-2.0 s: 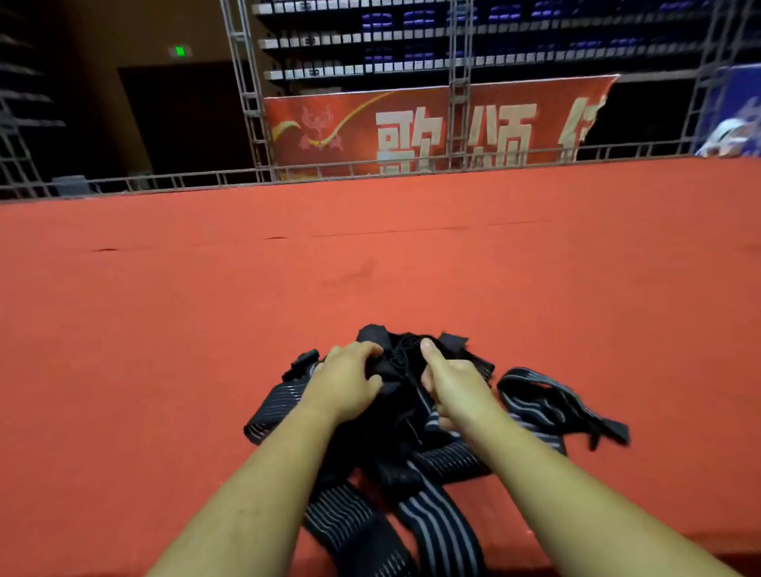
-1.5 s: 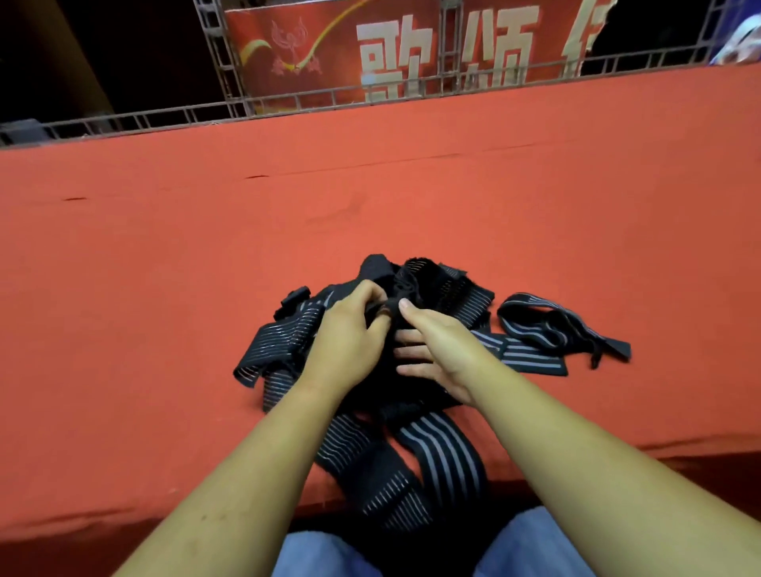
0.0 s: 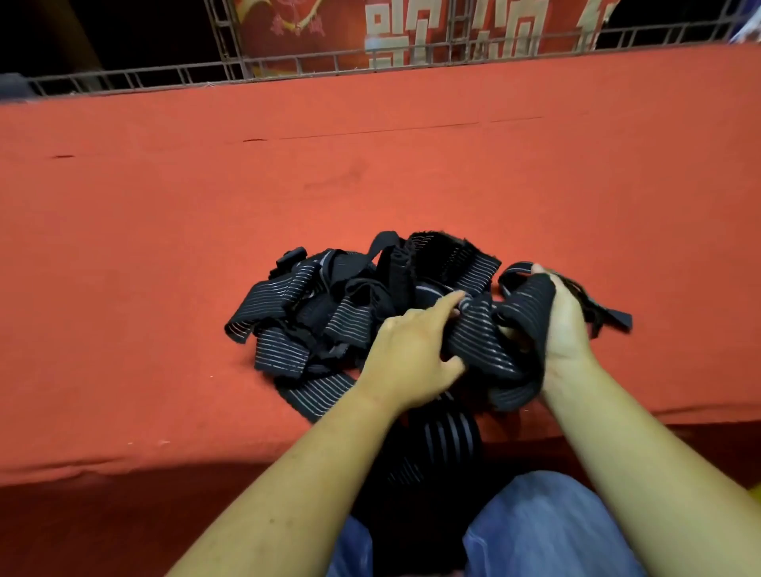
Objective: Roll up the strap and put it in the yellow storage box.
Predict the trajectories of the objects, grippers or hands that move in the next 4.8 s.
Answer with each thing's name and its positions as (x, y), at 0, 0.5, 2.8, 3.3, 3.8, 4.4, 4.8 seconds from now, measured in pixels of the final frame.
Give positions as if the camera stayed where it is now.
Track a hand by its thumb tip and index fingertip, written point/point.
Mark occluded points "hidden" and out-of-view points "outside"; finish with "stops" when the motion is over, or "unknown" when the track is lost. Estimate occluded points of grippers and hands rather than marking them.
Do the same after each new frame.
black strap with thin white stripes: (510, 341) (514, 381) (524, 442) (562, 423) (502, 428) (452, 469) (451, 476)

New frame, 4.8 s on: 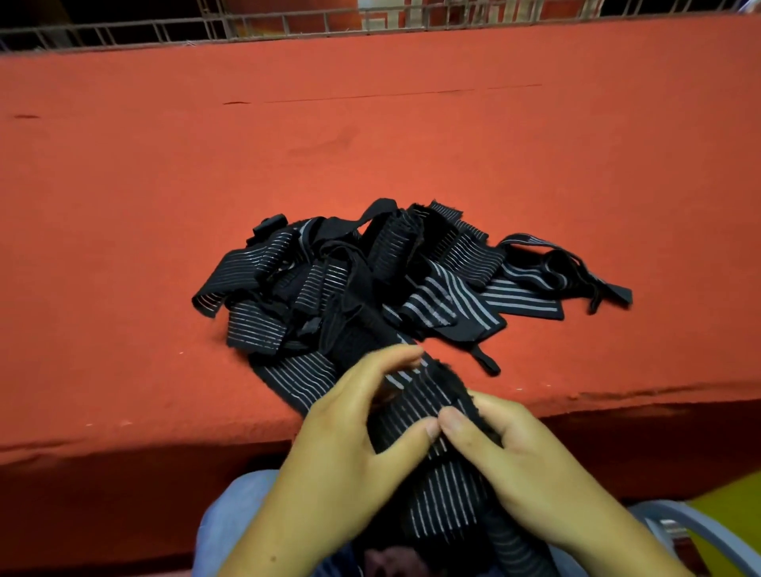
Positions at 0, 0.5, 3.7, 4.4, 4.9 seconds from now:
black strap with thin white stripes: (438, 464) (436, 461) hidden (404, 450) (413, 416)
left hand: (435, 424)/(430, 357) (361, 360)/(374, 374) unknown
right hand: (439, 412)/(422, 430) (451, 424)/(419, 431) unknown

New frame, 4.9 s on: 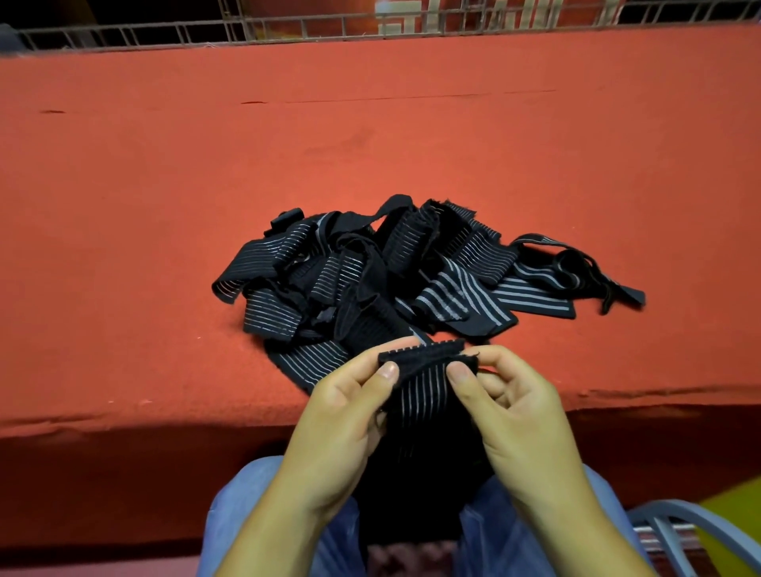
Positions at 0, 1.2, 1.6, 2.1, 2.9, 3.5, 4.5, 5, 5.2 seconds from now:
left hand: (399, 372)/(425, 350) (409, 360)/(432, 347) (407, 371)/(421, 348) (410, 373)/(416, 356) (405, 376)/(411, 348) (397, 385)/(414, 354) (393, 395)/(415, 369) (400, 385)/(408, 356) (397, 396)/(412, 364)
right hand: (454, 368)/(446, 363) (443, 351)/(459, 349) (452, 366)/(439, 348) (449, 380)/(439, 351) (450, 379)/(430, 355) (442, 382)/(430, 358) (437, 385)/(426, 370) (435, 384)/(419, 369) (442, 375)/(421, 368)

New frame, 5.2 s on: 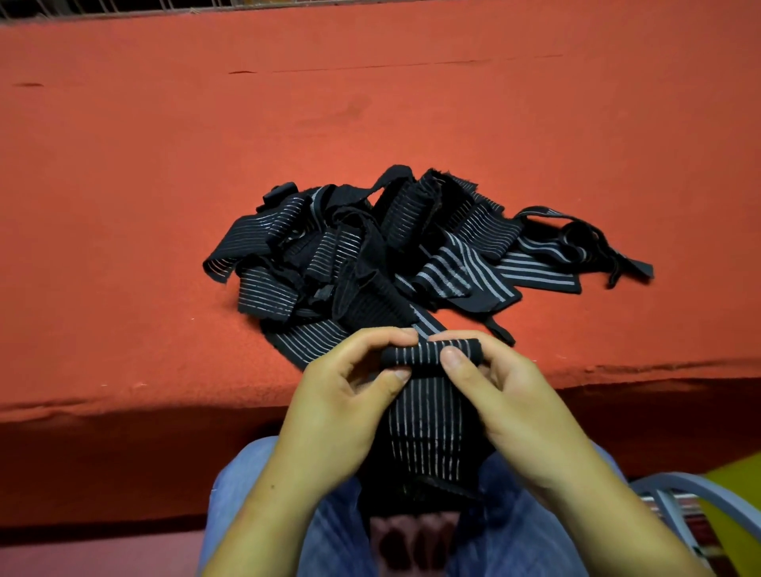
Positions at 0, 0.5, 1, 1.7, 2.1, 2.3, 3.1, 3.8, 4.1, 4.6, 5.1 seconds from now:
black strap with thin white stripes: (428, 390) (427, 378) (429, 384) (432, 384) (448, 370) (461, 353) (469, 346) (445, 386) (436, 363) (440, 386) (446, 388)
left hand: (400, 376)/(415, 343) (423, 358)/(412, 309) (406, 374)/(421, 338) (408, 377)/(424, 338) (437, 388)/(413, 322) (472, 445)/(466, 401) (399, 354)/(403, 321) (428, 362)/(429, 312) (426, 339)/(417, 290) (412, 369)/(426, 326) (429, 369)/(439, 334)
right hand: (448, 354)/(425, 347) (434, 349)/(426, 327) (443, 362)/(425, 342) (437, 350)/(434, 322) (456, 330)/(452, 321) (473, 318)/(467, 307) (484, 305)/(471, 291) (451, 330)/(438, 321) (433, 333)/(430, 316) (454, 332)/(429, 328) (449, 335)/(436, 331)

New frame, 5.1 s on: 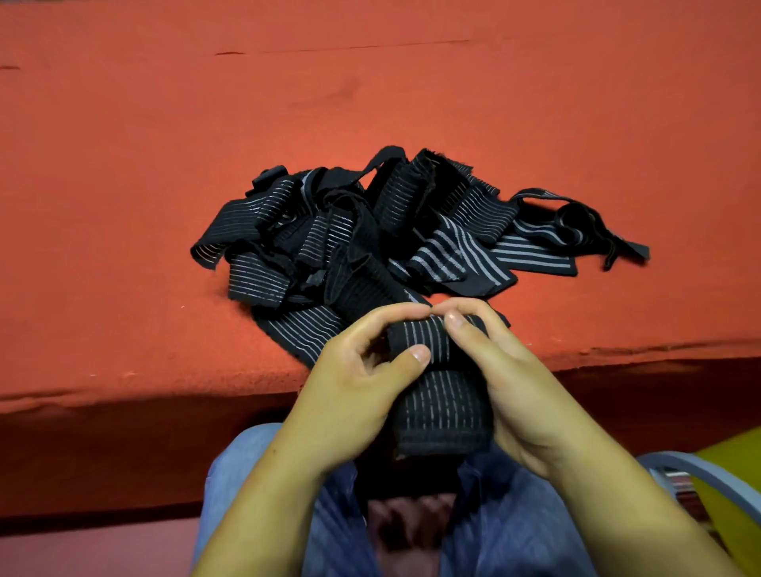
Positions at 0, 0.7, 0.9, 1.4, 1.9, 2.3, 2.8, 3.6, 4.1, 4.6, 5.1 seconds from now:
black strap with thin white stripes: (440, 371) (443, 353) (442, 352) (430, 349) (432, 349) (433, 353) (447, 339) (659, 251) outside outside outside
left hand: (423, 352)/(433, 316) (432, 367)/(438, 356) (423, 344)/(428, 322) (413, 324)/(415, 324) (408, 322)/(416, 311) (411, 325)/(419, 310) (429, 327)/(429, 314) (631, 249)/(644, 155) outside outside outside
right hand: (443, 317)/(430, 314) (435, 330)/(421, 317) (446, 355)/(412, 321) (436, 341)/(410, 335) (460, 312)/(416, 317) (448, 322)/(420, 321) (458, 339)/(449, 317) (642, 267)/(630, 266) outside outside outside

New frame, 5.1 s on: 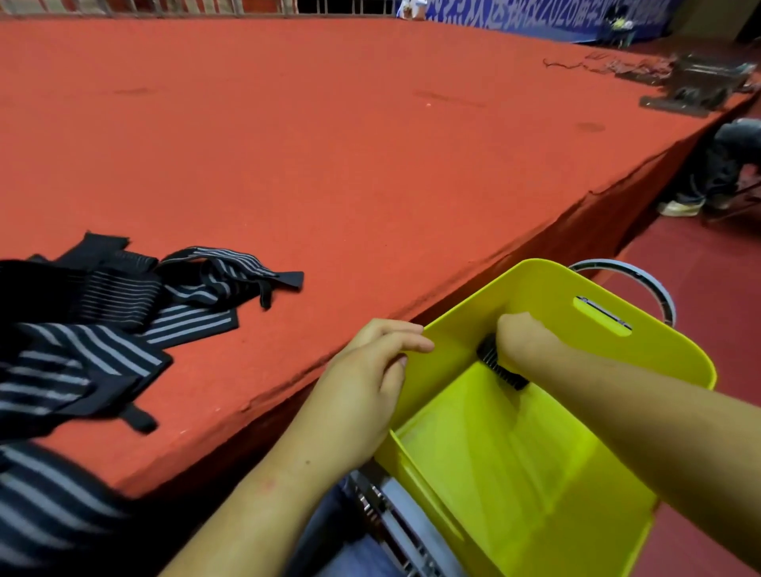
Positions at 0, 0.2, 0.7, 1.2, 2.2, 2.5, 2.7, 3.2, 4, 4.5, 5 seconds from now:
black strap with wide grey stripes: (222, 276) (222, 276) (222, 276) (222, 276) (252, 275) (197, 274) (130, 361) (67, 496) outside outside (148, 482)
left hand: (396, 356)/(432, 349) (394, 359)/(430, 351) (372, 376)/(391, 355) (12, 475)/(15, 431) outside outside outside outside outside outside outside/(63, 471)
right hand: (517, 348)/(509, 352) (523, 345)/(512, 351) (509, 309)/(518, 322) (124, 389)/(136, 390) (266, 238)/(254, 225) (207, 252)/(187, 233) (109, 342)/(101, 320) (93, 525)/(54, 538) (113, 517)/(103, 519) outside (112, 479)/(149, 457)

